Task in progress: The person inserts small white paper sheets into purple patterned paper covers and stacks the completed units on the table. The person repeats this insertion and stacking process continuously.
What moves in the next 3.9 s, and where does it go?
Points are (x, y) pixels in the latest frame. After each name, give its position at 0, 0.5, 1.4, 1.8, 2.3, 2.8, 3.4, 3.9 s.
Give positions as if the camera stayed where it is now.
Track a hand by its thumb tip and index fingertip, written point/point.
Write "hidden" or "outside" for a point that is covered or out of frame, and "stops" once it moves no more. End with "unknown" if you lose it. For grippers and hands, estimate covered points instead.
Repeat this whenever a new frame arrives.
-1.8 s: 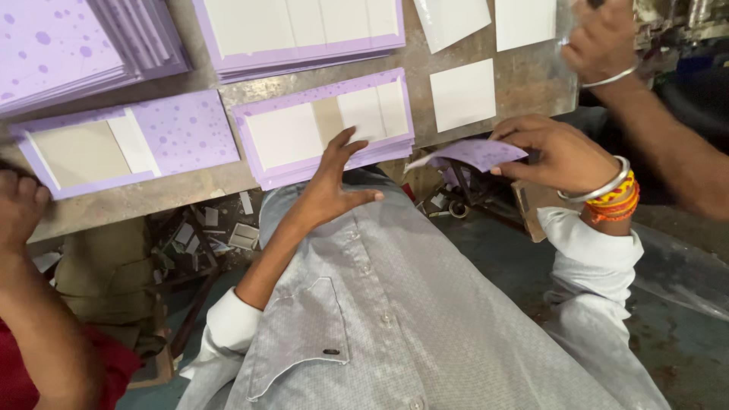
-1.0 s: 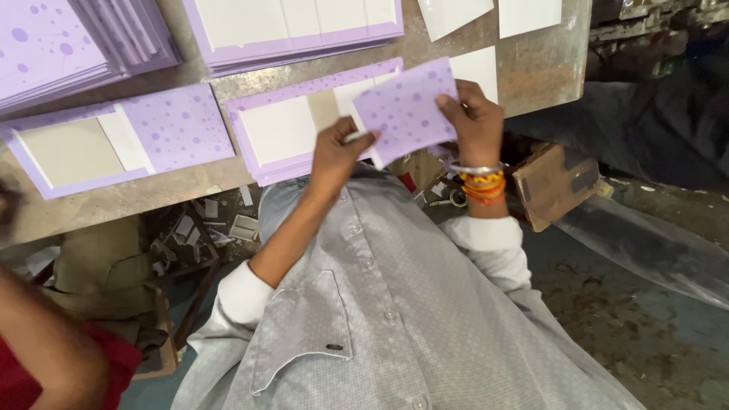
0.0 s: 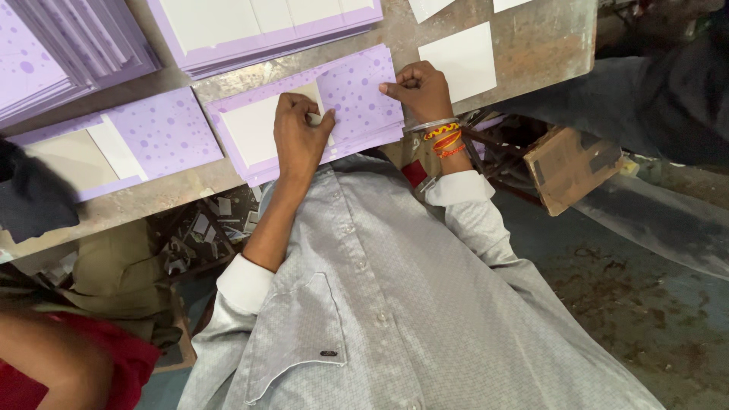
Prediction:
purple cover with white panels: (269, 20) (269, 20) (269, 20) (269, 20) (269, 20) outside outside outside
left hand: (333, 114)/(317, 113) (331, 113)/(316, 112) (330, 112)/(315, 111) (334, 115)/(303, 92) (332, 116)/(295, 85) (309, 114)/(290, 91) (264, 102)/(235, 82) (248, 84)/(208, 67)
right hand: (382, 88)/(397, 90) (381, 86)/(398, 79) (380, 85)/(400, 73) (391, 75)/(406, 69) (398, 127)/(415, 100) outside outside outside

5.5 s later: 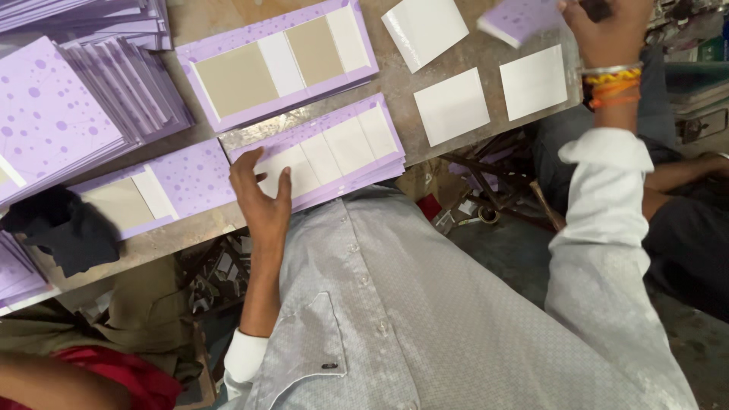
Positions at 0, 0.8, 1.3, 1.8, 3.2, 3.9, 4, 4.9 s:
purple dotted paper sheet with white back: (521, 17) (357, 134) (354, 138) (355, 138) (353, 138) (352, 141) (350, 149) (349, 138)
left hand: (288, 171)/(260, 147) (334, 154)/(327, 150) (332, 160)/(317, 159) (332, 161)/(318, 162) (335, 160)/(302, 137) (331, 164)/(299, 141) (331, 164)/(298, 139) (333, 159)/(300, 137)
right hand: (570, 13)/(579, 1) (383, 118)/(393, 110) (373, 125)/(388, 124) (371, 124)/(388, 114) (377, 120)/(396, 104) (382, 137)/(397, 122) (379, 139)/(395, 121) (384, 131)/(397, 113)

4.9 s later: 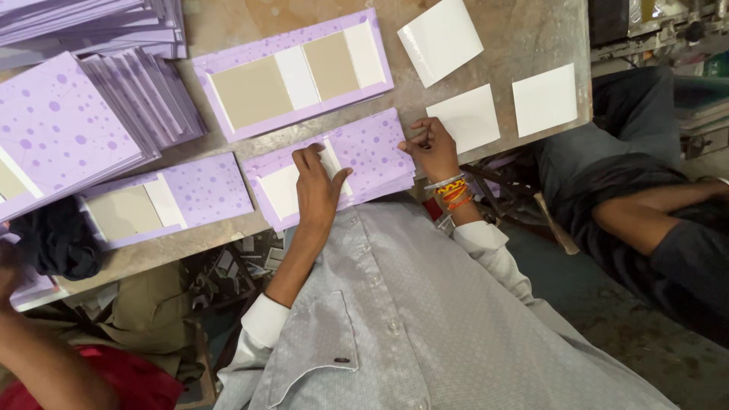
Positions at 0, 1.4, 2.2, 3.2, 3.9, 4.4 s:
purple dotted paper sheet with white back: (367, 151) (367, 153) (379, 161) hidden hidden hidden
purple cover with two brown panels: (296, 75) (296, 75) (332, 82) (344, 167) (330, 155) (320, 185)
purple dotted paper sheet with white back: outside outside outside outside outside (473, 83)
left hand: (351, 171)/(320, 148) (347, 173)/(319, 148) (294, 155)/(267, 147) (296, 208)/(246, 186) (299, 184)/(265, 172) (382, 186)/(347, 141)
right hand: (401, 145)/(414, 128) (412, 138)/(418, 121) (405, 67)/(422, 31) (443, 130)/(455, 107) outside (495, 75)/(505, 63)

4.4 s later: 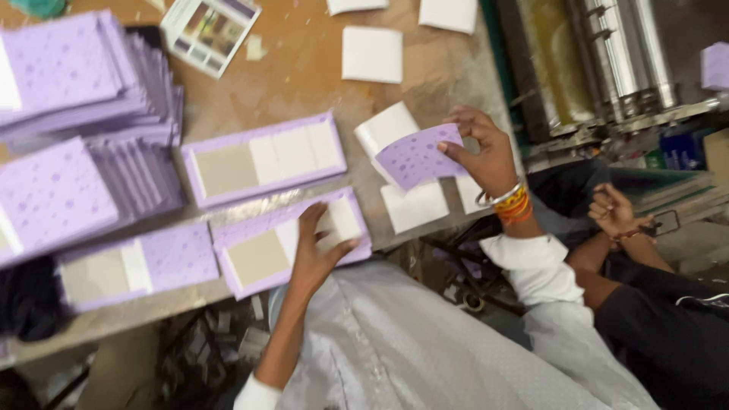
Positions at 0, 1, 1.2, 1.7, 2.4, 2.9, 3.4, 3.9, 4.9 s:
purple dotted paper sheet with white back: (419, 157) (327, 235) (327, 235) (330, 233) (330, 230) (331, 229) (331, 230) (326, 234) (335, 246)
purple cover with brown and white panels: (265, 158) (265, 158) (265, 158) (265, 158) (265, 158) (265, 158) (265, 158) (265, 158) (294, 153)
left hand: (353, 242)/(323, 203) (312, 237)/(301, 240) (311, 238)/(301, 241) (311, 238)/(298, 240) (310, 238)/(297, 238) (313, 240)/(290, 234) (314, 240)/(291, 235) (312, 240)/(290, 235) (258, 241)/(245, 238)
right hand: (442, 149)/(449, 141) (350, 214)/(368, 209) (348, 214)/(366, 206) (348, 212)/(368, 200) (350, 210)/(367, 195) (377, 233)/(385, 209) (366, 236)/(375, 209) (352, 190)/(368, 175) (366, 148)/(379, 129)

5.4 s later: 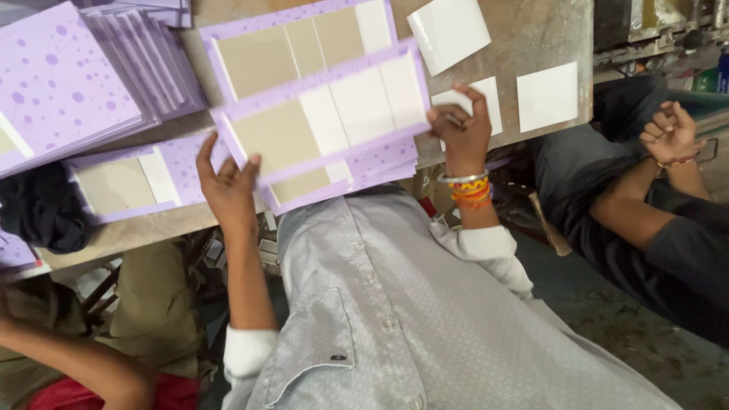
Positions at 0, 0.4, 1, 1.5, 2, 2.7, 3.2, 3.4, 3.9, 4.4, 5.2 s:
purple cover with brown and white panels: (325, 114) (346, 148) (347, 146) (345, 138) (332, 163) stops
purple dotted paper sheet with white back: hidden hidden outside outside (413, 124) (365, 144) (367, 139) (368, 136) (366, 134) (365, 136) (367, 143)
left hand: (259, 164)/(218, 143) (293, 191)/(242, 165) (289, 180)/(253, 167) (312, 158)/(289, 144) (386, 152)/(368, 129) (350, 158)/(336, 159) (348, 158)/(334, 158) (347, 157)/(332, 156) (345, 156)/(330, 155) (349, 156)/(319, 141) (350, 162)/(312, 129)
right hand: (431, 114)/(455, 88) (451, 111)/(463, 100) outside outside (433, 107)/(441, 91) (380, 122)/(401, 117) (397, 136)/(406, 110) (398, 136)/(406, 109) (396, 135)/(406, 107) (390, 101)/(406, 86) (410, 147)/(419, 118)

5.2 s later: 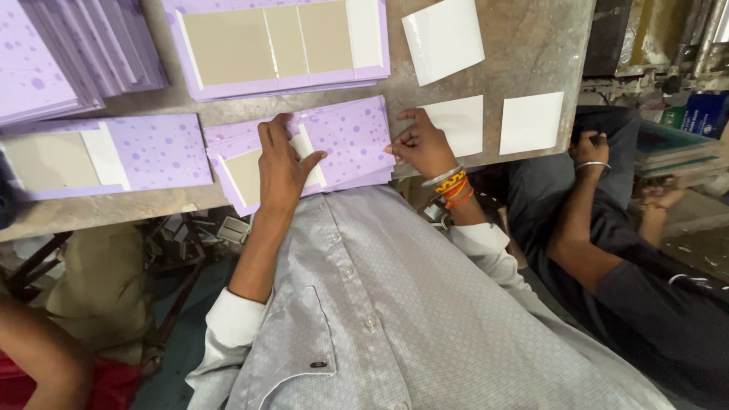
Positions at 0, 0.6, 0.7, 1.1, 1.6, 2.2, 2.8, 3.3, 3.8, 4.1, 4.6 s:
purple cover with three brown panels: (280, 42) (290, 44) (292, 39) (333, 47) (323, 155) (311, 155) (311, 163) stops
purple dotted paper sheet with white back: (443, 40) (443, 40) (443, 40) (443, 40) (443, 40) (445, 46) (424, 145) (371, 153) (361, 150) stops
left hand: (325, 156)/(288, 115) (307, 152)/(287, 119) (299, 150)/(278, 119) (257, 130)/(208, 108) (266, 167)/(202, 134) (250, 158)/(210, 135) (392, 216)/(363, 137) (350, 166)/(346, 158) (338, 164)/(323, 166) stops
right hand: (390, 147)/(402, 119) (372, 51)/(403, 16) (374, 44)/(403, 9) (419, 59)/(463, 12) (395, 154)/(433, 111) (491, 56)/(477, 36) (464, 138)/(472, 122) (405, 148)/(416, 140) (384, 143)/(402, 142) stops

